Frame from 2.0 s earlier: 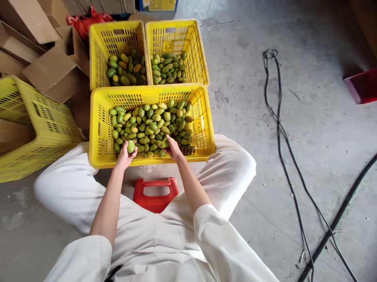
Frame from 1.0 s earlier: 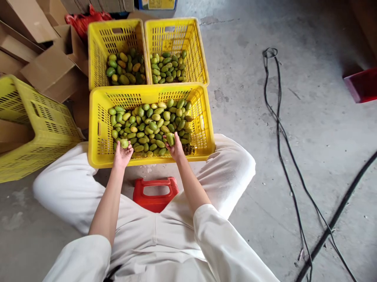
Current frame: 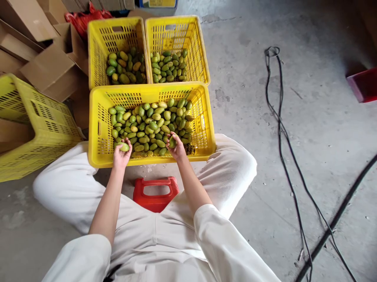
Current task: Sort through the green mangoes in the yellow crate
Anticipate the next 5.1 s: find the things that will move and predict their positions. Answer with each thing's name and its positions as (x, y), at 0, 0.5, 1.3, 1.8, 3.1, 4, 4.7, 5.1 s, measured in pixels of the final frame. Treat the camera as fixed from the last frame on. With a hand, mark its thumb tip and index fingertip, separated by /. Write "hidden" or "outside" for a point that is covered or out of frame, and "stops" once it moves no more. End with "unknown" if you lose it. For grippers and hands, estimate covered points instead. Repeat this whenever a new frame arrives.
small yellow-green mango: (172, 143) (165, 137) (167, 140) (166, 139) (162, 138) (166, 140) stops
left hand: (122, 142)/(122, 141) (120, 140)/(124, 139) (116, 138)/(122, 137) (118, 139)/(122, 135) (113, 140)/(119, 141) (131, 143)/(129, 140) (131, 142)/(130, 140) (126, 139)/(127, 140)
right hand: (172, 134)/(173, 133) (167, 135)/(166, 133) (169, 132)/(168, 134) (169, 135)/(169, 134) (162, 139)/(162, 135) (167, 132)/(165, 135) stops

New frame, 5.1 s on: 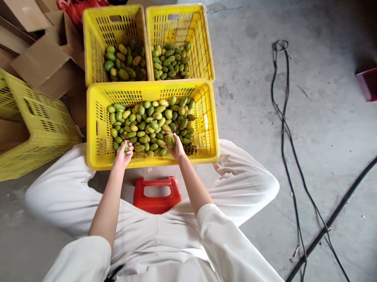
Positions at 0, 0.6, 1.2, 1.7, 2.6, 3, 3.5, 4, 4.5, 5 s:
small green mango: (126, 149) (121, 142) (121, 146) (126, 144) (124, 143) (122, 144) (125, 144) (122, 146) stops
small yellow-green mango: (170, 141) (171, 139) (172, 138) (173, 137) (174, 136) (177, 140) (173, 138) (176, 137) (177, 136) (175, 139)
left hand: (126, 140)/(127, 142) (117, 141)/(121, 138) (115, 139)/(122, 139) (121, 142)/(123, 139) (118, 139)/(124, 139) (116, 138)/(123, 139) (119, 139)/(125, 135) (115, 139)/(123, 140) (117, 140)/(123, 140) (119, 140)/(124, 140)

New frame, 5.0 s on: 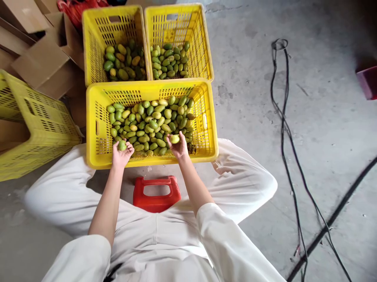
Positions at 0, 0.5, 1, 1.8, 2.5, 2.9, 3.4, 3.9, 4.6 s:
small green mango: (122, 146) (130, 144) (120, 147) (129, 146) (124, 145) (126, 145) (125, 145) (127, 145) (122, 144)
left hand: (119, 139)/(124, 139) (126, 142)/(127, 135) (115, 138)/(123, 144) (126, 143)/(129, 140) (121, 139)/(125, 139) (124, 140)/(124, 137) (121, 140)/(127, 139) (121, 138)/(127, 141) (117, 140)/(122, 140)
right hand: (179, 129)/(176, 133) (173, 131)/(168, 130) (176, 131)/(173, 134) (175, 132)/(171, 135) (176, 134)/(176, 132) (172, 134)/(174, 134) (179, 132)/(175, 131) (176, 132)/(175, 131) (177, 132)/(172, 133)

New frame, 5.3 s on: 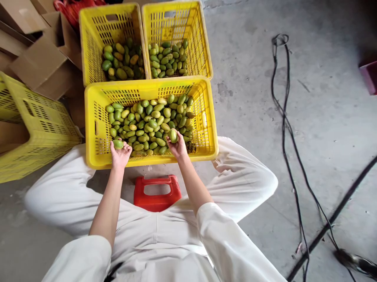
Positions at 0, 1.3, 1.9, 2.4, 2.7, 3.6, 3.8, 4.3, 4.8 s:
small yellow-green mango: (173, 136) (177, 136) (181, 136) (180, 140) (180, 144) (180, 142) (176, 141) (180, 138) (178, 136)
left hand: (110, 139)/(119, 140) (117, 142)/(122, 138) (117, 141)/(119, 135) (112, 140)/(119, 139) (113, 142)/(117, 142) (110, 143)/(118, 136) (117, 142)/(123, 136) (118, 143)/(121, 134) (112, 139)/(122, 139)
right hand: (175, 131)/(174, 130) (182, 131)/(176, 131) (184, 132)/(182, 132) (184, 132)/(180, 135) (186, 132)/(184, 137) (182, 133)/(182, 134) (179, 133)/(178, 132) (186, 133)/(182, 128) (180, 133)/(179, 130)

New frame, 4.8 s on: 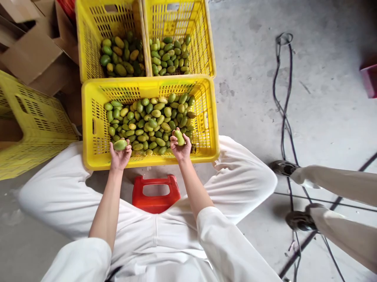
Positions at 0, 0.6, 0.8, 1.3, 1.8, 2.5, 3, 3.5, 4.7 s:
small green mango: (120, 145) (118, 148) (121, 145) (121, 144) (120, 145) (119, 146) (140, 150) (142, 151) (174, 56)
small yellow-green mango: (179, 137) (176, 134) (180, 136) (175, 137) (174, 138) (175, 138) (173, 142) hidden hidden
left hand: (110, 139)/(121, 139) (112, 139)/(119, 142) (116, 141)/(120, 139) (116, 141)/(121, 138) (109, 140)/(120, 140) (114, 140)/(119, 142) (142, 147)/(142, 146) (145, 149)/(144, 149) (164, 54)/(166, 58)
right hand: (181, 133)/(180, 130) (180, 133)/(178, 130) (185, 130)/(179, 131) (178, 131)/(172, 130) (180, 129)/(174, 134) (177, 134)/(177, 130) (175, 137)/(173, 137) unknown

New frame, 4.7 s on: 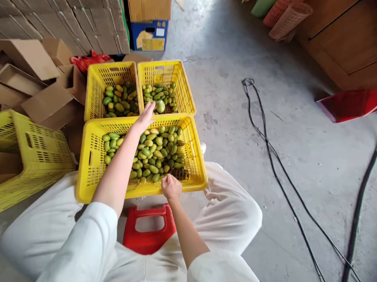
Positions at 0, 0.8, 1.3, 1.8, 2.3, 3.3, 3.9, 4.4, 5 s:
elongated pale yellow mango: hidden hidden hidden (127, 172) (131, 177) (127, 179) (127, 178) (129, 180) (131, 178)
small pale yellow mango: hidden hidden hidden (145, 172) (163, 174) (166, 175) (164, 171) (171, 174) (168, 173)
left hand: (151, 105)/(154, 106) (135, 185)/(132, 180) unknown
right hand: (166, 177)/(165, 181) (144, 181)/(143, 181) (141, 181)/(141, 184) (144, 177)/(143, 171) (167, 171)/(164, 170) (174, 167)/(166, 171) (168, 168)/(165, 166) (174, 168)/(167, 170) (173, 167)/(169, 166)

